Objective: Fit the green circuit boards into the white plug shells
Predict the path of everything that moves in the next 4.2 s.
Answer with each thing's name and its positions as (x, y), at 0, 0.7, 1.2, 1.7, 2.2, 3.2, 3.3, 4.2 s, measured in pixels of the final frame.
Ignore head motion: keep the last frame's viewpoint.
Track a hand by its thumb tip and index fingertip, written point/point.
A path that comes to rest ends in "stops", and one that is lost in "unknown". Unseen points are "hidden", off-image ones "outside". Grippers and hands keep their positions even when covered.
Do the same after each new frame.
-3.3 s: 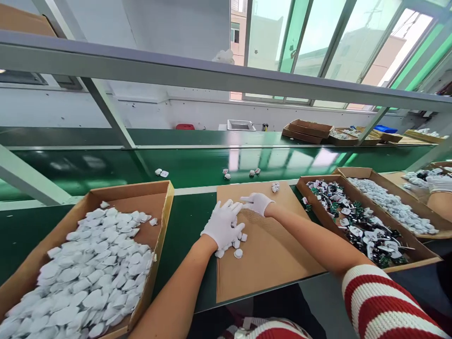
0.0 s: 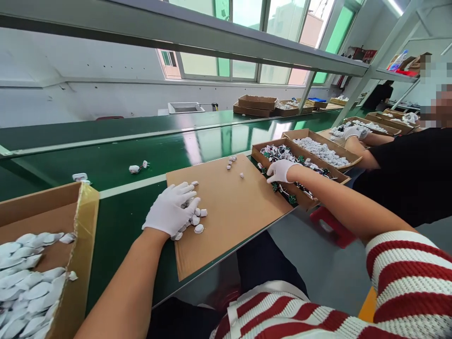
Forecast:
green circuit board with wired plug base: (275, 186) (203, 192) (184, 188) (201, 194) (203, 189) (191, 186) (192, 186) (200, 186)
white plug shell: hidden hidden (225, 192) (212, 192) (217, 196) (212, 187) stops
left hand: (197, 198)/(199, 202) (207, 195)/(202, 180) (178, 183)/(192, 185) (198, 185)/(198, 199) (203, 187)/(202, 187) (186, 183)/(187, 182) (187, 184)/(188, 183) (199, 186)/(197, 178)
right hand: (268, 184)/(268, 180) (205, 197)/(201, 192) (214, 173)/(210, 181) (195, 205)/(201, 192) (205, 180)/(207, 191) (213, 177)/(209, 181) (212, 177)/(207, 181) (209, 187)/(206, 179)

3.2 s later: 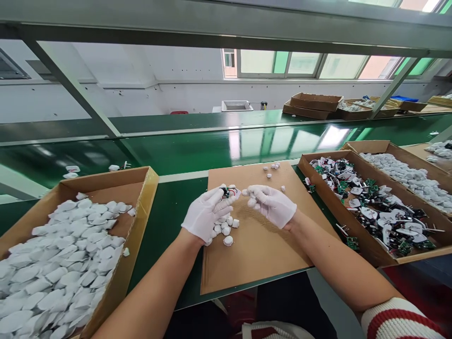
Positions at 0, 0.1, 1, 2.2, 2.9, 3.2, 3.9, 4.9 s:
green circuit board with wired plug base: (229, 192) (230, 192) (238, 196) (242, 205) (242, 214) (243, 211) hidden hidden
white plug shell: (251, 202) (251, 198) (249, 198) (250, 206) (247, 210) (246, 206) hidden (242, 205)
left hand: (225, 190)/(226, 187) (226, 190)/(226, 187) (238, 196)/(236, 184) (248, 214)/(242, 198) (243, 208)/(247, 219) (247, 209)/(244, 217) (249, 215)/(251, 220) unknown
right hand: (255, 192)/(248, 192) (254, 191)/(246, 192) (248, 201)/(246, 190) (247, 205)/(244, 199) (247, 214)/(242, 206) (240, 204)/(247, 224) (239, 220)/(236, 212) (244, 214)/(237, 190)

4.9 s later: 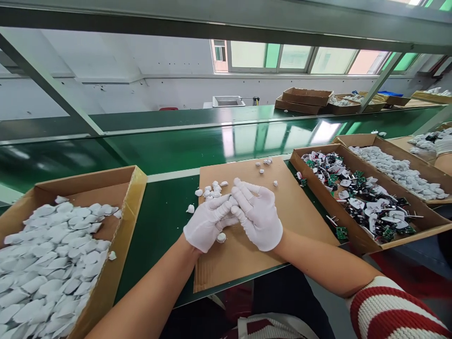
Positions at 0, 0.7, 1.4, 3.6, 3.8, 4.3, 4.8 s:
right hand: (236, 210)/(227, 186) (234, 207)/(234, 193) (229, 211)/(222, 203) (227, 223)/(224, 187) (224, 219)/(226, 181) (224, 212)/(226, 186) (232, 207)/(229, 200)

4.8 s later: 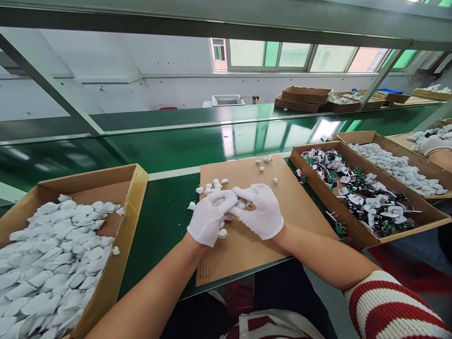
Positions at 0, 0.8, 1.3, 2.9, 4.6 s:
left hand: (241, 194)/(236, 201) (235, 195)/(234, 201) (236, 194)/(235, 186) (233, 194)/(236, 193) (238, 195)/(237, 204)
right hand: (232, 203)/(230, 196) (224, 207)/(225, 200) (231, 203)/(229, 196) (226, 205)/(224, 190) (222, 214)/(222, 204)

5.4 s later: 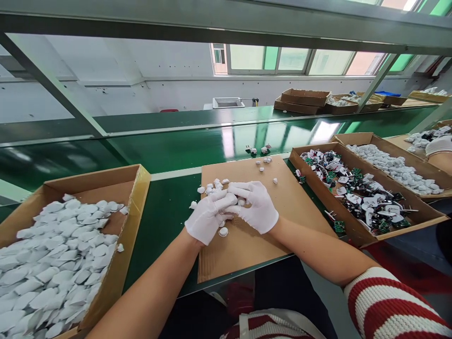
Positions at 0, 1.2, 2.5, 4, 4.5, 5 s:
right hand: (222, 207)/(223, 198) (230, 205)/(228, 186) (227, 201)/(228, 200) (230, 207)/(227, 185) (228, 204)/(231, 179) (231, 199)/(228, 191)

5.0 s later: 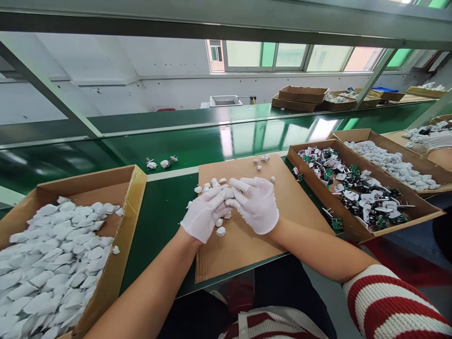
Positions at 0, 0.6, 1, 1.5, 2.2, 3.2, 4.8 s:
left hand: (230, 191)/(231, 189) (224, 184)/(232, 189) (230, 190)/(232, 194) (238, 205)/(236, 187) (237, 200)/(245, 194) (237, 195)/(232, 187) (233, 192)/(236, 185)
right hand: (227, 198)/(225, 190) (228, 198)/(226, 203) (224, 203)/(224, 206) (229, 224)/(224, 180) (236, 195)/(226, 199) (234, 194)/(231, 187) (230, 199)/(223, 187)

